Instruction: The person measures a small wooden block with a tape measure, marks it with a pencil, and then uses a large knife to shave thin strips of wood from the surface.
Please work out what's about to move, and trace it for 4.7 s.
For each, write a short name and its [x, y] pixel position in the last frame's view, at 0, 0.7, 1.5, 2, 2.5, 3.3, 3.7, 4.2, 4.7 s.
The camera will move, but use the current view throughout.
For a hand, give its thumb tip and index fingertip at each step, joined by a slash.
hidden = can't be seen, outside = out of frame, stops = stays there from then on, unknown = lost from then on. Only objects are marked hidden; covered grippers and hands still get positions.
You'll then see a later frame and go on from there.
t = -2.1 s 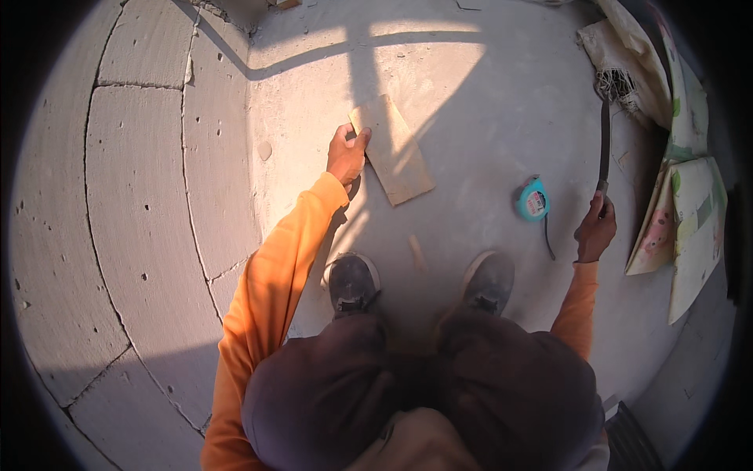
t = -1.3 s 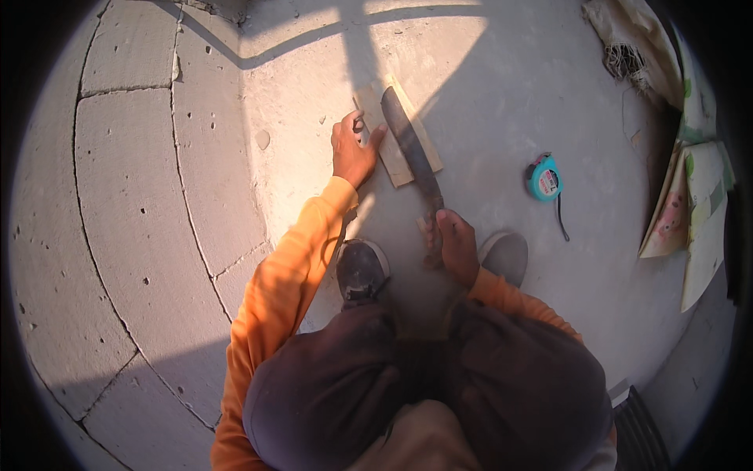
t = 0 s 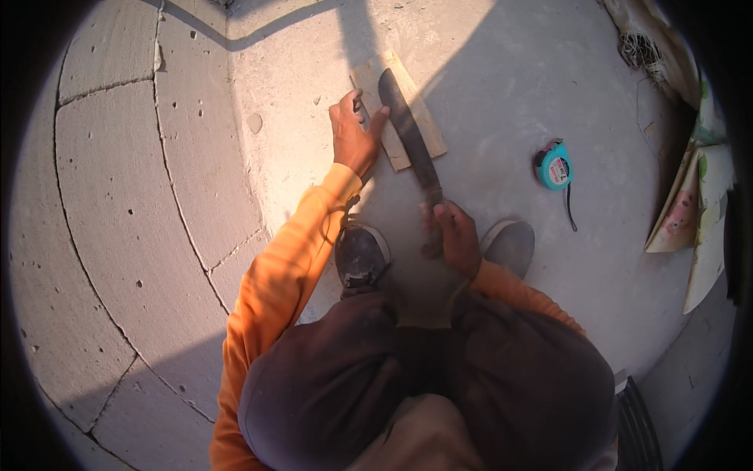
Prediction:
thin dark marking nail or pencil: hidden hidden hidden hidden hidden hidden hidden [453, 111] [414, 75]
left hand: [388, 110]/[357, 92] [398, 115]/[360, 87] [399, 113]/[373, 79] stops
right hand: [439, 205]/[428, 219] [440, 204]/[428, 215] [424, 207]/[439, 195] [420, 210]/[434, 192] [421, 209]/[435, 192] [421, 209]/[435, 192] [429, 206]/[438, 191] [458, 121]/[450, 111] [421, 76]/[426, 78]

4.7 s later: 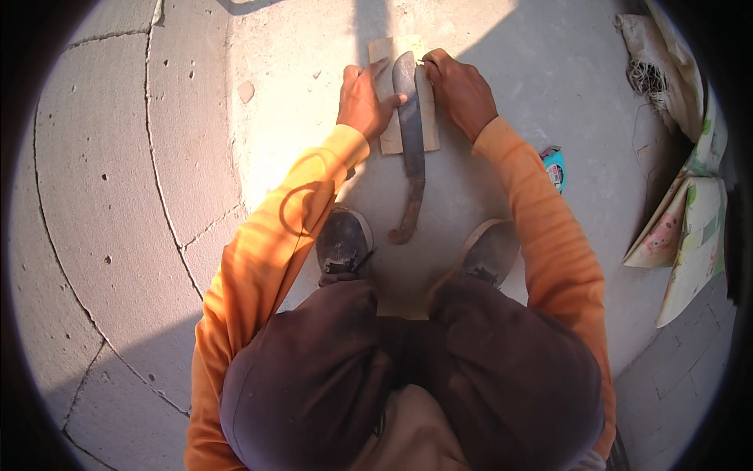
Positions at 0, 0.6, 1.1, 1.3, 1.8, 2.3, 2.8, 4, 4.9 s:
large dark knife (machete): [412, 138] [413, 138] [414, 138] [414, 138] [415, 138] [415, 139] [413, 140] [416, 139] [544, 125]
thin dark marking nail or pencil: [424, 62] hidden hidden hidden hidden hidden [440, 168] [542, 118] [542, 118]
right hand: [432, 64]/[435, 68] [431, 75]/[432, 76] [437, 135]/[435, 129] [439, 147]/[436, 140] [443, 166]/[436, 154] [449, 184]/[446, 173] [413, 194]/[431, 177] [477, 159]/[492, 155] [488, 178]/[511, 174]

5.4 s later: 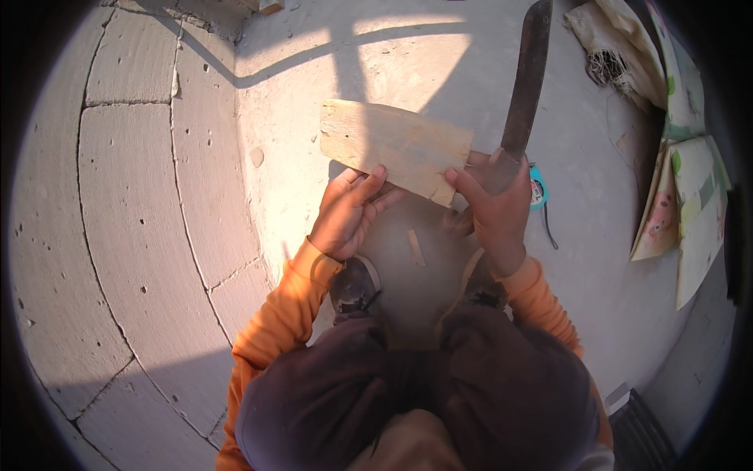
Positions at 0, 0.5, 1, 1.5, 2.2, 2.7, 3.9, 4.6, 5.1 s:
small flat wooden board: [397, 147] [397, 142] [402, 161] [402, 166] [380, 160] [381, 138] [395, 163] [397, 157] [380, 148]
large dark knife (machete): [521, 115] [521, 120] [455, 135] [422, 149] [402, 132] [395, 119] [415, 150] [412, 144] [405, 117]
left hand: [381, 165]/[390, 161] [395, 163]/[422, 161] [376, 160]/[392, 166] [378, 171]/[395, 174] [358, 176]/[345, 162] [372, 157]/[360, 153] [391, 192]/[382, 173] [387, 184]/[380, 172] [372, 170]/[363, 161]
right hand: [451, 173]/[489, 158] [441, 180]/[482, 166] [465, 212]/[475, 209] [445, 219]/[457, 211] [427, 200]/[439, 194] [419, 182]/[435, 177] [443, 215]/[454, 214] [441, 229]/[452, 211] [432, 209]/[447, 191]

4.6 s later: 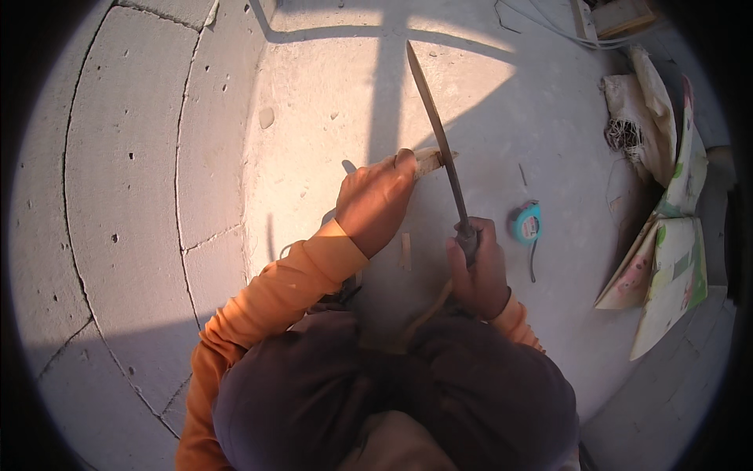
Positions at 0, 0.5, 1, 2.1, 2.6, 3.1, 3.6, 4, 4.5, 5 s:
small flat wooden board: [426, 161] [412, 148] [413, 147] [423, 152] [424, 155] [438, 136] [404, 178] [416, 187] [413, 176] [414, 176]
large dark knife (machete): [446, 154] [454, 128] [429, 139] [435, 138] [432, 143] [453, 130] [478, 174] [481, 200] [469, 170] [437, 168]
left hand: [409, 184]/[405, 171] [398, 167]/[392, 155] [400, 170]/[398, 158] [409, 169]/[406, 155] [411, 175]/[404, 161] [423, 161]/[411, 148] [393, 197]/[399, 174] [404, 213]/[418, 188] [399, 200]/[406, 177] [401, 193]/[407, 179]
right hand: [450, 242]/[462, 228] [453, 223]/[470, 209] [441, 214]/[456, 208] [447, 220]/[464, 218] [444, 220]/[462, 220] [476, 195]/[495, 196] [477, 242]/[484, 236] [458, 268]/[468, 256] [450, 253]/[463, 238] [444, 248]/[458, 236]

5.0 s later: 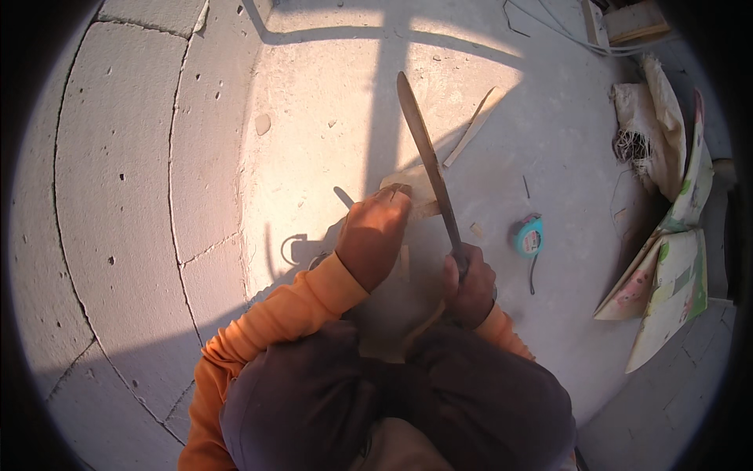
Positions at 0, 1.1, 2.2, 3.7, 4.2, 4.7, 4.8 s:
left hand: [399, 212]/[406, 197] [401, 207]/[409, 196] [395, 205]/[401, 181] stops

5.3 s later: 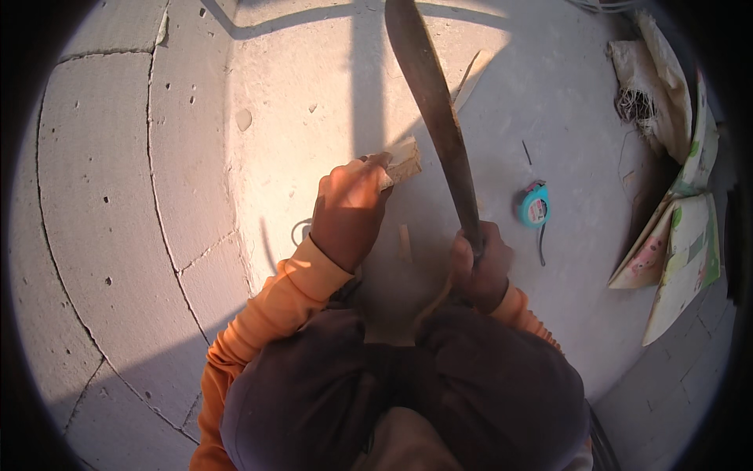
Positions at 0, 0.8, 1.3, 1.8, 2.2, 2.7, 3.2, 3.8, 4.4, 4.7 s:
small flat wooden board: [400, 162] [400, 164] [398, 167] [399, 172] [406, 185] [408, 183] [408, 184] [406, 183] [402, 178] [401, 175]
large dark knife (machete): [449, 147] [439, 148] [417, 154] [434, 168] [448, 183] [448, 179] [444, 179] [441, 176] [432, 173] [487, 192]
left hand: [385, 182]/[386, 161] [384, 182]/[386, 163] [384, 181]/[385, 163] [390, 194]/[393, 173] [400, 214]/[401, 180] [398, 215]/[400, 181] [398, 210]/[397, 186] [394, 208]/[395, 183] [384, 209]/[392, 174] [379, 205]/[387, 176]
right hand: [444, 238]/[457, 223] [442, 238]/[456, 222] [440, 237]/[455, 226] [445, 237]/[454, 230] [453, 255]/[464, 247] [454, 251]/[462, 246] [452, 247]/[459, 242] [452, 243]/[459, 243] [446, 239]/[454, 236] [448, 252]/[454, 246]

